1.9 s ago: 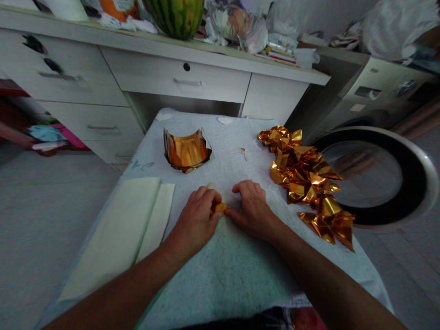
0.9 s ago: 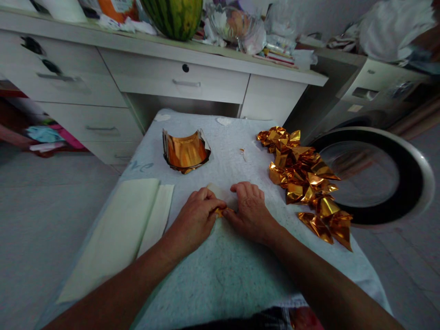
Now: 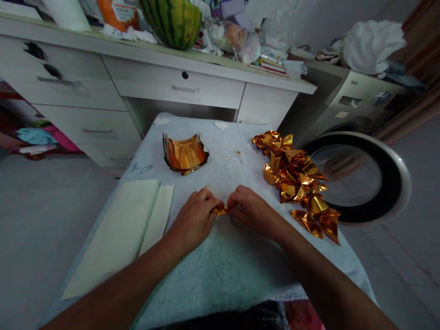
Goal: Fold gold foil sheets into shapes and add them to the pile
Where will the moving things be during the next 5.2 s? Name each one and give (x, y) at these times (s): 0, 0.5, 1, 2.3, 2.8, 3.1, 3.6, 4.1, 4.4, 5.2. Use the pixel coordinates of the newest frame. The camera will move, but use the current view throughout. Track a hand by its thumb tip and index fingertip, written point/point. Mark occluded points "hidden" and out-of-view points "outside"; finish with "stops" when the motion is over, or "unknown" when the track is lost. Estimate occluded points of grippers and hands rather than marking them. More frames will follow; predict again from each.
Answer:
gold foil sheet with white backing: (220, 210) (215, 209) (212, 204) (218, 202) stops
left hand: (213, 212)/(225, 210) (208, 203)/(220, 202) (202, 195)/(204, 180) (213, 220)/(220, 209) (214, 217)/(216, 219) (213, 216)/(211, 219) (211, 217)/(213, 217) (211, 214)/(211, 219) (210, 215)/(209, 219) (211, 209)/(208, 218)
right hand: (234, 208)/(230, 211) (226, 212)/(224, 214) (226, 211)/(222, 215) (227, 209)/(218, 206) (224, 213)/(216, 209) (221, 211)/(217, 212) (222, 211)/(220, 214) (221, 211)/(218, 214) (219, 210)/(219, 211) (219, 207)/(219, 209)

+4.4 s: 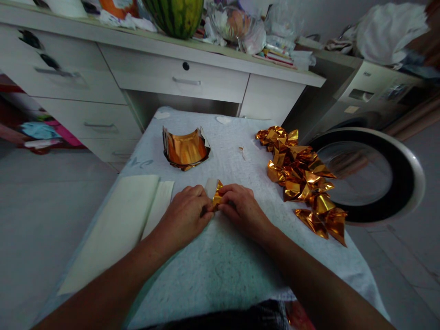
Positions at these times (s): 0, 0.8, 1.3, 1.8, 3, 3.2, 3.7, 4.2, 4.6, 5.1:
left hand: (211, 212)/(210, 216) (212, 206)/(209, 214) (213, 207)/(207, 216) (211, 207)/(209, 208) (210, 210)/(214, 204) (210, 211)/(215, 204) (214, 207)/(215, 205) (217, 205)/(216, 205) (216, 203)/(210, 178) (212, 197)/(208, 170)
right hand: (220, 207)/(220, 208) (221, 204)/(220, 206) (220, 204)/(222, 205) (221, 203)/(220, 200) (227, 203)/(217, 178) (229, 202)/(217, 177) (233, 199)/(223, 179) (223, 191)/(227, 187) (226, 193)/(224, 191) (226, 189)/(226, 186)

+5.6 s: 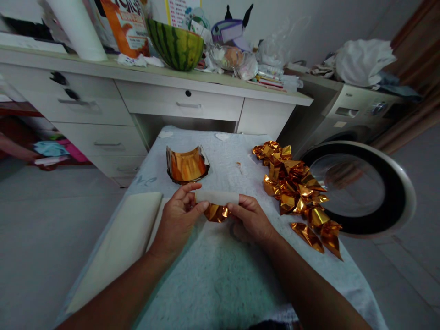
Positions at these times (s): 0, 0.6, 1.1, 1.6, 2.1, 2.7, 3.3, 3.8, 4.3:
gold foil sheet with white backing: (217, 205) (216, 203) (215, 198) (217, 201) (216, 202) (216, 205) (215, 212) (215, 215) (213, 216)
left hand: (209, 201)/(201, 187) (203, 198)/(198, 197) (216, 208)/(210, 191) (213, 208)/(211, 198) (214, 209)/(214, 192) (211, 209)/(214, 197) (210, 214)/(220, 202) (211, 217)/(221, 211) (210, 224)/(219, 217)
right hand: (226, 205)/(222, 208) (223, 207)/(222, 211) (223, 208)/(224, 218) (221, 212)/(223, 199) (224, 209)/(228, 187) (237, 219)/(226, 208) (221, 230)/(216, 232) (218, 226)/(215, 228) (217, 223)/(217, 225)

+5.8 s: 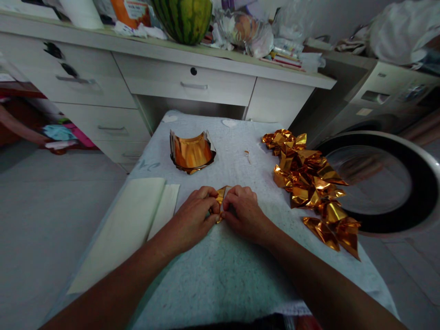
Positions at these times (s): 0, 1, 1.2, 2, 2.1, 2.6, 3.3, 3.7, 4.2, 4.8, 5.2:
left hand: (218, 216)/(218, 219) (219, 217)/(220, 214) (218, 217)/(220, 214) (215, 217)/(221, 216) (215, 217)/(221, 216) (216, 217)/(218, 208) (217, 202)/(218, 195) (209, 196)/(217, 196) (207, 200)/(211, 200) (210, 200)/(212, 205) (207, 207)/(213, 205)
right hand: (225, 213)/(224, 211) (225, 212)/(224, 212) (222, 214)/(224, 212) (231, 196)/(222, 186) (229, 194)/(219, 187) (234, 196)/(229, 196) (240, 196)/(239, 196) (235, 206)/(231, 204) (232, 206)/(219, 201) (230, 208)/(214, 197) (230, 208)/(213, 198)

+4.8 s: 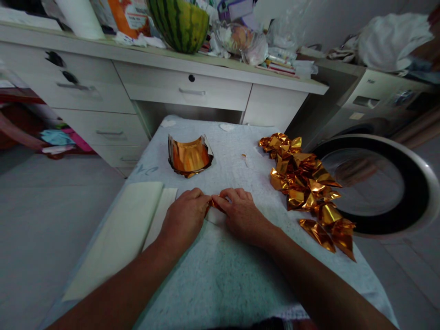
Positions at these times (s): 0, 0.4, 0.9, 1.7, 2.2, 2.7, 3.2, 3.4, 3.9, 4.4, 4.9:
left hand: (207, 203)/(210, 208) (204, 210)/(210, 209) (202, 215)/(208, 214) (205, 215)/(216, 217) (213, 223)/(218, 217) (211, 223)/(214, 217) (214, 218)/(217, 221) (212, 220)/(218, 222) (219, 222)/(220, 225) (220, 224)/(225, 225) (224, 220)/(223, 225)
right hand: (227, 211)/(211, 201) (228, 211)/(210, 201) (230, 210)/(217, 196) (227, 233)/(226, 218) (225, 234)/(226, 219) (228, 226)/(226, 218) (226, 235)/(227, 220) (234, 229)/(228, 220) (231, 220)/(228, 216) (234, 220)/(231, 221) (232, 217)/(229, 216)

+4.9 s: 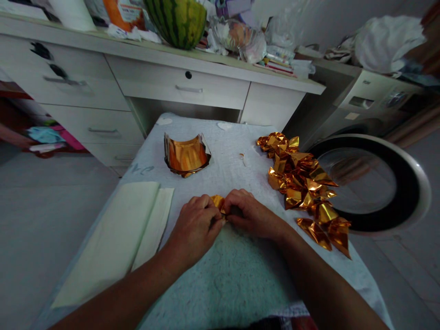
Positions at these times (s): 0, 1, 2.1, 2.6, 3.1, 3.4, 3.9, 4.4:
right hand: (230, 217)/(227, 216) (236, 224)/(228, 220) (231, 216)/(226, 217) (233, 215)/(225, 216) (241, 220)/(227, 217) (238, 221)/(233, 222) (235, 223)/(236, 224) (233, 222)/(232, 220)

